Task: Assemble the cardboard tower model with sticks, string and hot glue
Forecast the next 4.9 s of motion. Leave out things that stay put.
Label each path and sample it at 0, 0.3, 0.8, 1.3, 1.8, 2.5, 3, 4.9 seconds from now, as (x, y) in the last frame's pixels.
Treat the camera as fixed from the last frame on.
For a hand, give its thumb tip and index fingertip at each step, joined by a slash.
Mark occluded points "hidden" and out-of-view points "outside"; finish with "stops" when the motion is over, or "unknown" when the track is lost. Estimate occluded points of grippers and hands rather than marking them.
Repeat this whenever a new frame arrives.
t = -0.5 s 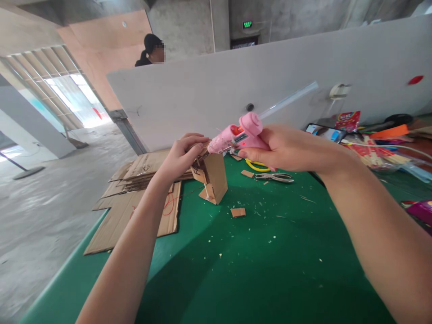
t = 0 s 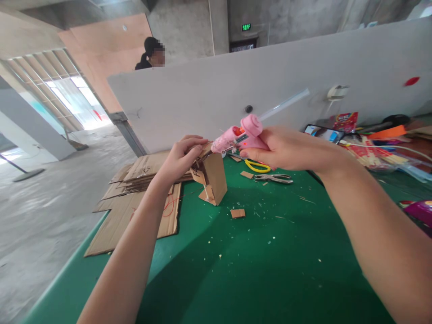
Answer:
pink hot glue gun: (243, 136) (243, 135) (245, 134) (247, 132) (248, 131) (250, 129) (250, 130) (241, 138)
right hand: (241, 152)/(249, 156) (241, 151)/(256, 155) (241, 150)/(259, 154) (242, 149)/(260, 153) (244, 147)/(257, 151) (246, 146)/(254, 148) (245, 148)/(252, 150) (239, 157)/(247, 160)

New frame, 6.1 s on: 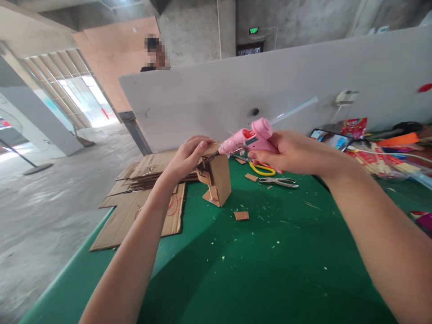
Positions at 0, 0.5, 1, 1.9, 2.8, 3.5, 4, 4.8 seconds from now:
pink hot glue gun: (252, 138) (257, 135) (259, 125) (232, 137) (237, 134) (233, 138) (233, 139) (237, 135)
square cardboard top panel: (211, 149) (208, 149) (206, 143) (200, 132) stops
left hand: (207, 141)/(214, 144) (208, 158)/(215, 142) unknown
right hand: (248, 155)/(266, 161) (251, 153)/(271, 158) (252, 141)/(258, 152) (226, 150)/(230, 158) (231, 147)/(230, 147) (228, 150)/(226, 148) (227, 151)/(224, 147) (232, 148)/(226, 140)

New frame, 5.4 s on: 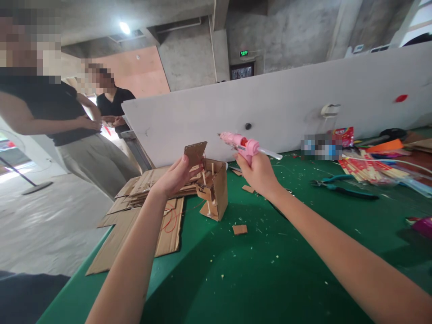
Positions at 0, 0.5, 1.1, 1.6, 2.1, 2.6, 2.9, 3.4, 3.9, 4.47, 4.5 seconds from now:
pink hot glue gun: (243, 145) (234, 169) (231, 176) (232, 175) (232, 175) (234, 175) (234, 176) (240, 173) (246, 167) (251, 163) (251, 163)
square cardboard top panel: (195, 153) (200, 155) (200, 167) (204, 168) (206, 168) (208, 167) (208, 167) (207, 166) (202, 166) stops
left hand: (188, 154)/(205, 151) (193, 160)/(201, 149) (197, 175)/(203, 156) (199, 178)/(206, 169) (207, 168)/(212, 166) (206, 168)/(214, 166) (204, 164)/(213, 168) (201, 156)/(209, 153) (213, 204)/(182, 182) (218, 212)/(203, 196) (218, 212)/(203, 196)
right hand: (235, 154)/(235, 158) (225, 182)/(224, 175) (218, 186)/(219, 183) (218, 185)/(221, 182) (219, 185)/(222, 182) (220, 184)/(224, 183) (220, 185)/(225, 185) (229, 178)/(231, 177) (235, 172)/(237, 170) (240, 168)/(242, 167) (239, 168)/(242, 167)

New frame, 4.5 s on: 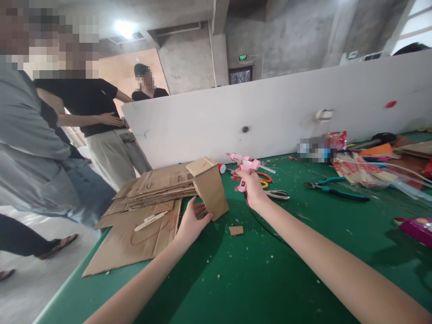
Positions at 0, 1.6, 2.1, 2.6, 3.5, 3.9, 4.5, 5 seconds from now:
pink hot glue gun: (246, 165) (247, 152) (238, 145) (243, 133) (238, 163) stops
square cardboard top panel: (201, 167) hidden (211, 164) stops
right hand: (234, 170)/(237, 169) (234, 161)/(235, 163) (233, 153)/(231, 151) (233, 148)/(236, 153) (231, 172)/(236, 177) (232, 173)/(229, 173) (231, 174)/(233, 176) (231, 175)/(231, 176)

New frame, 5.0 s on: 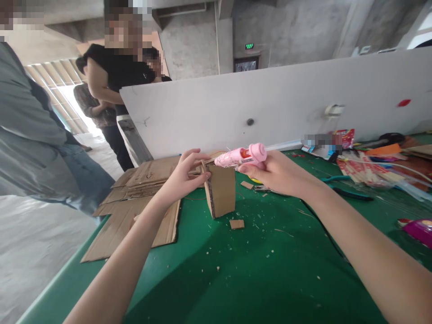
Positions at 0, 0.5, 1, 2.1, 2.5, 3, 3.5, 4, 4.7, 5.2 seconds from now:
pink hot glue gun: (245, 157) (249, 156) (251, 155) (256, 153) (258, 153) (262, 148) (242, 162) (244, 161) (250, 158) (255, 156)
right hand: (238, 168)/(237, 169) (241, 168)/(243, 170) (246, 165)/(248, 168) (251, 162)/(256, 168) (252, 160)/(263, 166) (253, 158)/(268, 167) (237, 170)/(245, 173) (239, 169)/(247, 174) (245, 164)/(251, 168) (251, 162)/(254, 164)

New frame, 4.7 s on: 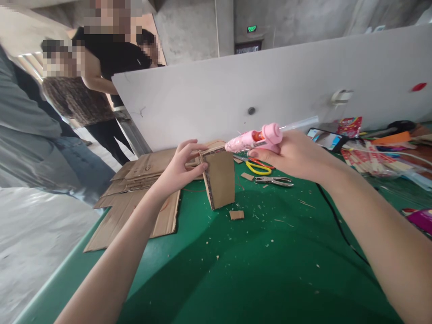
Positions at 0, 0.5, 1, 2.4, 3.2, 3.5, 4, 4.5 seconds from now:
pink hot glue gun: (259, 140) (265, 137) (270, 135) (250, 145) (289, 127) (290, 147) (289, 155) (286, 166)
right hand: (250, 151)/(255, 156) (256, 149)/(259, 152) (261, 148)/(267, 149) (241, 159)/(243, 159) (282, 136)/(287, 145) (283, 153)/(284, 156) unknown

